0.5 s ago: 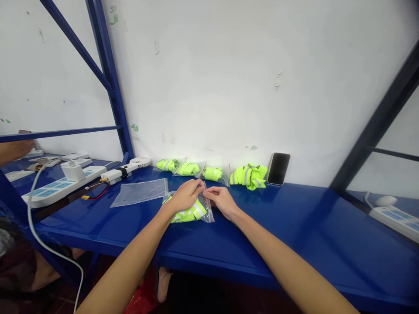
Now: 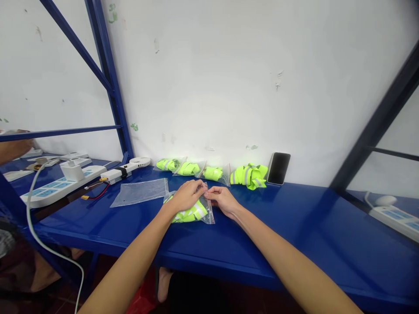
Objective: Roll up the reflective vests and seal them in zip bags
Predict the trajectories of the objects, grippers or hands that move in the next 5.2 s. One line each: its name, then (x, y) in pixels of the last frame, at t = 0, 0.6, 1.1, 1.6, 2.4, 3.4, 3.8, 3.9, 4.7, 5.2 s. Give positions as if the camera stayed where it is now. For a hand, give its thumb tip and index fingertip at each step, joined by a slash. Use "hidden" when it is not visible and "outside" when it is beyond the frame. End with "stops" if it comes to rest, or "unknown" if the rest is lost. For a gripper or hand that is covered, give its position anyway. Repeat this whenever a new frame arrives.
neon reflective vest in a zip bag: (189, 211) (189, 211) (188, 208) (185, 205) (201, 157) (205, 157) stops
neon reflective strap vest: (249, 176) (249, 176) (249, 176) (249, 176) (249, 176) (251, 191) (223, 177) (220, 182) (205, 205) (213, 225)
left hand: (206, 187)/(205, 192) (204, 188)/(204, 192) (199, 182)/(199, 187) (195, 180)/(194, 183) (174, 186)/(173, 184) (226, 227)/(228, 193) (199, 182)/(207, 179) (185, 178)/(195, 177) (177, 178)/(180, 178) unknown
right hand: (204, 195)/(207, 196) (204, 193)/(205, 198) (204, 196)/(205, 203) (203, 198)/(204, 202) (221, 156)/(215, 159) (246, 129)/(251, 140) (258, 116)/(254, 125) (257, 129)/(260, 141) (226, 182)/(220, 181) (206, 147)/(193, 144)

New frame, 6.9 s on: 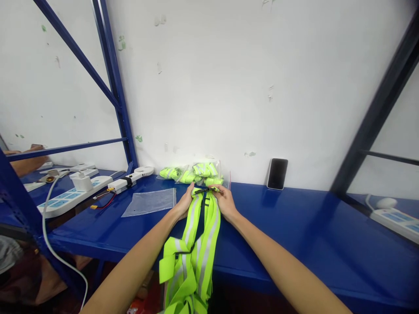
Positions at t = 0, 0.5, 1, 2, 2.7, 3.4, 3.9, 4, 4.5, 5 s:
neon reflective strap vest: (195, 242) (197, 221) (203, 212) (210, 200) (201, 192) (190, 193) (217, 197) (216, 199) (212, 205) (216, 193)
left hand: (196, 182)/(206, 191) (202, 194)/(204, 190) (200, 192)/(200, 185) (211, 201)/(213, 188) (197, 191)/(198, 182) (189, 183)/(178, 177) (212, 205)/(211, 196) (214, 208)/(212, 198) (201, 189)/(207, 193) (213, 190)/(212, 186)
right hand: (213, 192)/(209, 187) (214, 192)/(215, 179) (216, 193)/(212, 190) (213, 185)/(218, 177) (215, 192)/(210, 177) (203, 214)/(190, 214) (227, 172)/(227, 175) (226, 174)/(226, 179) (219, 188)/(224, 187) unknown

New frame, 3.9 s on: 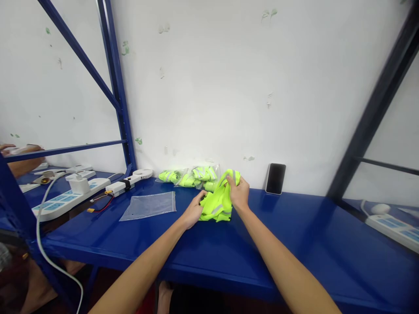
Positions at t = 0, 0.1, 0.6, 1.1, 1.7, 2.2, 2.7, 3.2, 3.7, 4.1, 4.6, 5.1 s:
neon reflective strap vest: (217, 201) (217, 204) (212, 209) (216, 197) (203, 189) (209, 187) (214, 192) (200, 204) (193, 201) (193, 203) (194, 204) (196, 209)
clear zip bag: (149, 206) (149, 206) (149, 206) (149, 206) (149, 206) (149, 206) (145, 204) (151, 203) (164, 207) (163, 202) (168, 201) (169, 202)
left hand: (212, 209)/(212, 200) (214, 212)/(213, 203) (202, 193)/(207, 197) (213, 194)/(213, 190) (200, 186)/(194, 185) (206, 191)/(199, 183) (178, 201)/(174, 196) (173, 196)/(175, 192) (179, 194)/(187, 191) (182, 195)/(189, 192) (188, 198)/(193, 193) (188, 216)/(199, 193)
right hand: (228, 176)/(227, 179) (226, 178)/(226, 183) (219, 192)/(224, 191) unknown

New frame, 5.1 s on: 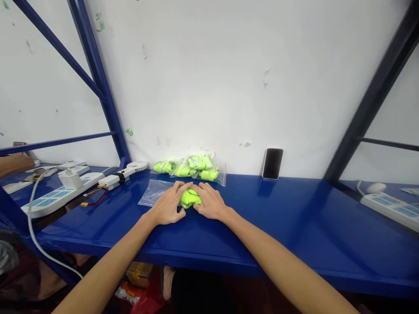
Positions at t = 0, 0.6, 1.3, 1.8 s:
neon reflective strap vest: (190, 198) (196, 193) (197, 190) (189, 187)
clear zip bag: (159, 193) (177, 169) (178, 169) (166, 169)
left hand: (182, 205)/(192, 182) (182, 192)/(178, 193) (189, 196)/(189, 196) (183, 192)/(184, 191)
right hand: (196, 204)/(189, 185) (193, 194)/(193, 188) (196, 192)/(199, 180) (191, 196)/(193, 171)

